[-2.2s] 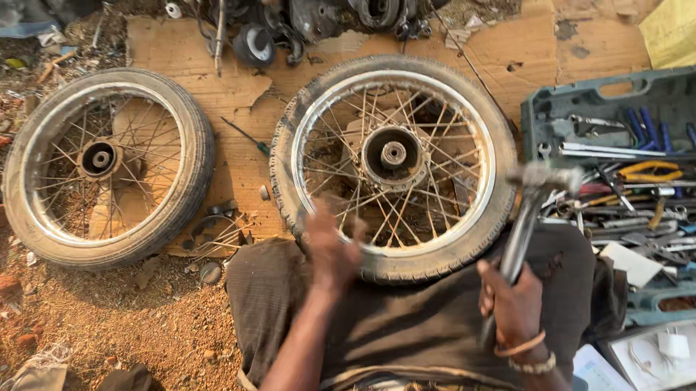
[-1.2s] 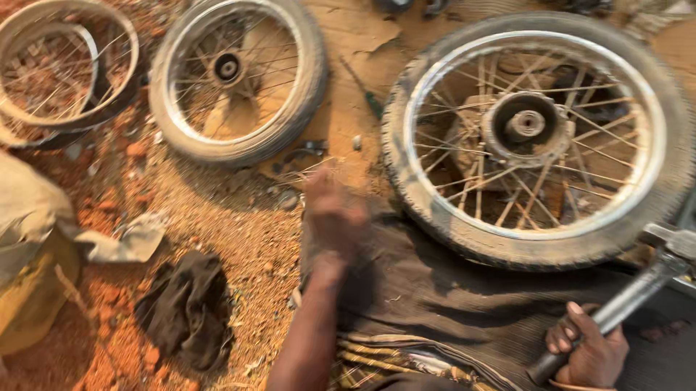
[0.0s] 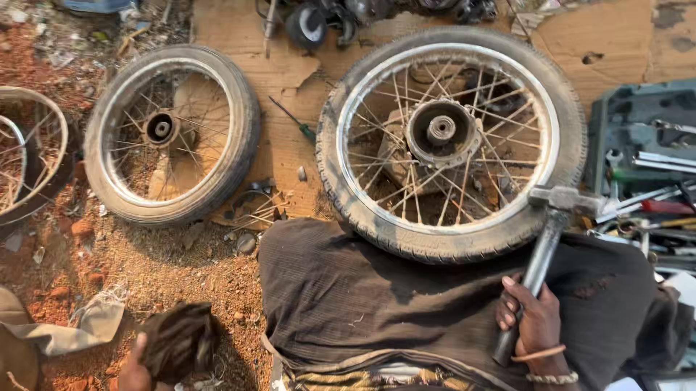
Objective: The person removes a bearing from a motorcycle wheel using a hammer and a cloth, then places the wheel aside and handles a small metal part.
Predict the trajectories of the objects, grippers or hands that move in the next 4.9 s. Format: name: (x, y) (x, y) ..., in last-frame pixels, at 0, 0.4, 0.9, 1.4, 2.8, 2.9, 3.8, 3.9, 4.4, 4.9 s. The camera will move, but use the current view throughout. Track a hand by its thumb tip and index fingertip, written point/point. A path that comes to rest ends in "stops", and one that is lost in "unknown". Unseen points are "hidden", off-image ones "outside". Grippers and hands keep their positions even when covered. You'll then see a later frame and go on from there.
steel hammer with metal handle: (542, 256) (537, 259) (536, 259) (537, 265) (513, 173) (578, 145) outside outside outside (669, 125)
dark cloth rag: (177, 341) (197, 188) (345, 129) (410, 101) (409, 100) (411, 101) (412, 98) stops
left hand: (151, 330)/(161, 327) (118, 187)/(98, 176) (362, 159)/(329, 120) (432, 93)/(416, 91) (431, 103)/(424, 101) (430, 99)/(423, 99) (431, 98)/(423, 102) (431, 103)/(425, 106) stops
right hand: (509, 280)/(514, 281) (503, 283)/(508, 284) (503, 286)/(506, 286) (502, 290)/(507, 292) (489, 202)/(498, 217) (536, 200)/(543, 209) outside/(685, 141) (612, 107)/(603, 123) outside (584, 195)/(600, 201)

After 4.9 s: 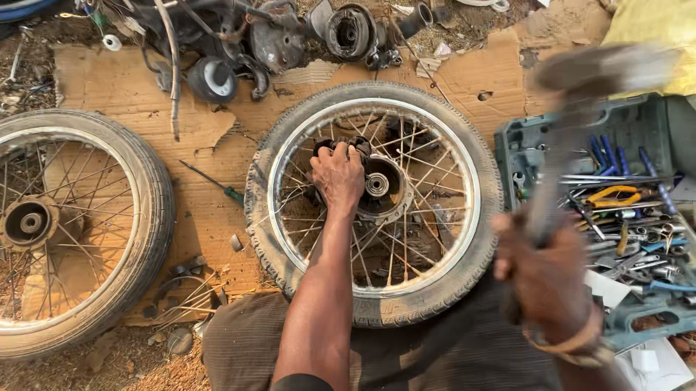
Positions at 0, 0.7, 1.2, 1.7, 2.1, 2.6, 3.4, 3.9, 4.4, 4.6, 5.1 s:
steel hammer with metal handle: (557, 168) (685, 235) (552, 219) (458, 242) (620, 238) (660, 293) (557, 227) (525, 302) (466, 331) (500, 283) (432, 207)
dark cloth rag: (338, 152) (337, 152) (338, 151) (336, 152) (340, 151) (338, 151) (337, 152) (334, 149) (326, 152) (318, 182) (329, 162)
left hand: (352, 150)/(345, 152) (351, 149)/(343, 150) (349, 147)/(343, 148) (352, 151)/(344, 152) (350, 147)/(345, 153) (351, 146)/(346, 152) (346, 149)/(342, 153) (357, 148)/(340, 146) (350, 152)/(327, 154) (334, 160)/(308, 165) (346, 153)/(336, 159)
right hand: (507, 232)/(520, 235) (624, 235)/(618, 245) (512, 273)/(520, 277) (437, 279)/(448, 283) (534, 242)/(564, 264) (604, 263)/(619, 260) (470, 236)/(484, 244) (489, 342)/(502, 346) (444, 369)/(455, 367) (470, 308)/(481, 309) (412, 238)/(423, 242)

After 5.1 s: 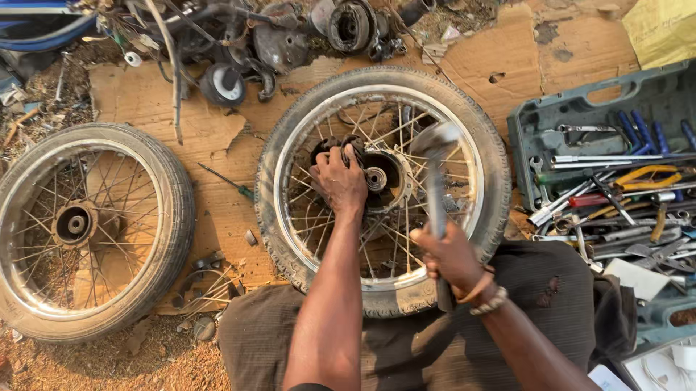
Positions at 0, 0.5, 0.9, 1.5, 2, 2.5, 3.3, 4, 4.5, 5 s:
steel hammer with metal handle: (436, 195) (628, 147) (557, 122) (501, 152) (451, 186) (433, 186) (484, 160) (532, 125) (457, 186) (431, 195)
left hand: (351, 146)/(343, 153) (354, 146)/(347, 156) (357, 145)/(353, 138) (353, 144)/(347, 143) (350, 142)/(347, 146) (351, 145)/(348, 150) (345, 146)/(342, 150) (347, 143)/(343, 151) (345, 147)/(339, 146) (349, 150)/(344, 156)
right hand: (416, 228)/(428, 231) (549, 144)/(587, 129) (516, 194)/(537, 180) (485, 220)/(498, 206) (432, 226)/(441, 223) (421, 215)/(432, 207) (469, 216)/(479, 215) (505, 209)/(517, 203) (440, 234)/(451, 232) (412, 223)/(421, 215)

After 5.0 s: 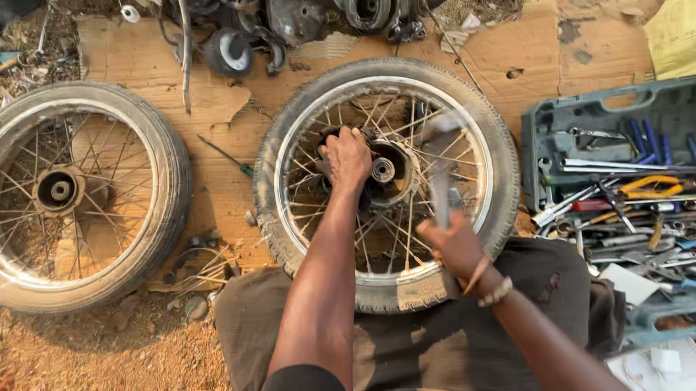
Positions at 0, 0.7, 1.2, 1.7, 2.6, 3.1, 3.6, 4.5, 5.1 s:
steel hammer with metal handle: (440, 190) (445, 214) (688, 204) outside (571, 192) (670, 200) (667, 201) (593, 208) (493, 205)
dark cloth rag: (343, 148) (341, 147) (343, 148) (342, 147) (347, 149) (348, 152) (348, 151) (297, 186) (238, 209)
left hand: (357, 136)/(351, 141) (358, 134)/(354, 144) (361, 134)/(357, 143) (357, 139)/(352, 147) (368, 155)/(359, 141) (361, 177)/(360, 145) (365, 170)/(359, 148) (290, 181)/(284, 167) (256, 201)/(225, 216)
right hand: (420, 217)/(427, 209) (427, 240)/(434, 245) (592, 180)/(605, 185) (625, 210)/(647, 208) (492, 217)/(494, 234) (578, 186)/(590, 201) (597, 205)/(599, 224) (526, 237)/(540, 238) (472, 224)/(480, 225)

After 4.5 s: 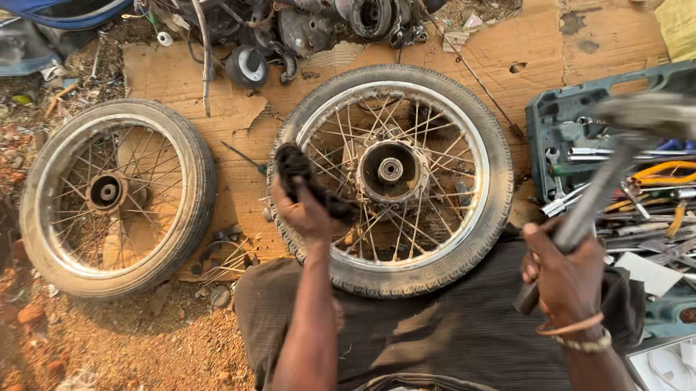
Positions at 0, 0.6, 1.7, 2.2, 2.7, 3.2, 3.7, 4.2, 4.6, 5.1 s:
steel hammer with metal handle: (596, 193) (501, 198) (472, 212) (469, 199) (650, 204) (543, 153) (448, 189) (647, 166) (579, 160) (463, 213)
dark cloth rag: (308, 182) (258, 207) (365, 139) (364, 148) stops
left hand: (301, 177)/(296, 165) (274, 200)/(247, 214) (369, 131)/(351, 126) (374, 131)/(364, 136) (379, 128)/(370, 134) (377, 130)/(370, 135) (378, 130)/(371, 137) (381, 132)/(375, 139) (378, 131)/(370, 136) (377, 131)/(370, 135)
right hand: (529, 225)/(543, 226) (481, 218)/(489, 219) (461, 229)/(460, 231) (445, 236)/(454, 234) (618, 178)/(631, 181) (508, 219)/(519, 221) (429, 220)/(441, 220) (594, 143)/(622, 137) (531, 213)/(549, 209) (437, 241)/(447, 249)

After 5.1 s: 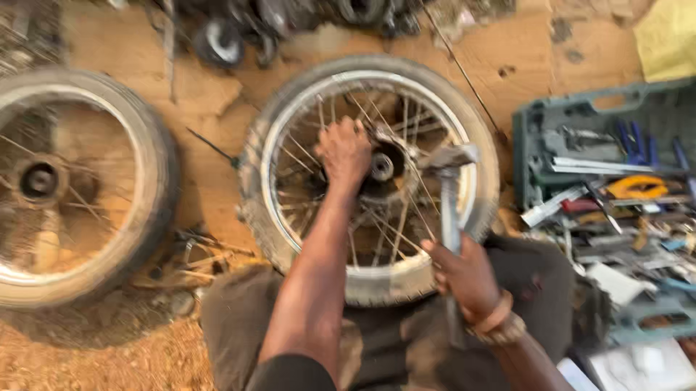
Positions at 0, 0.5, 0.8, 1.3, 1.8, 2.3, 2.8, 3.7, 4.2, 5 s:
steel hammer with metal handle: (450, 219) (468, 221) (607, 206) (458, 238) (473, 231) (640, 273) (600, 221) (443, 253) (481, 241) (507, 198)
left hand: (362, 126)/(354, 130) (362, 122)/(353, 126) (359, 132)/(353, 129) (353, 127)/(346, 124) (352, 129)/(342, 129) (350, 133)/(345, 136) (346, 128)/(342, 134) (352, 131)/(346, 134) (347, 138)/(340, 139) (364, 151)/(340, 138)
right hand: (424, 248)/(433, 255) (424, 242)/(437, 240) (540, 259)/(548, 261) (434, 262)/(444, 266) (425, 245)/(438, 250) (620, 241)/(642, 247) (532, 271)/(546, 266) (416, 272)/(428, 269) (437, 256)/(448, 257) (490, 202)/(490, 204)

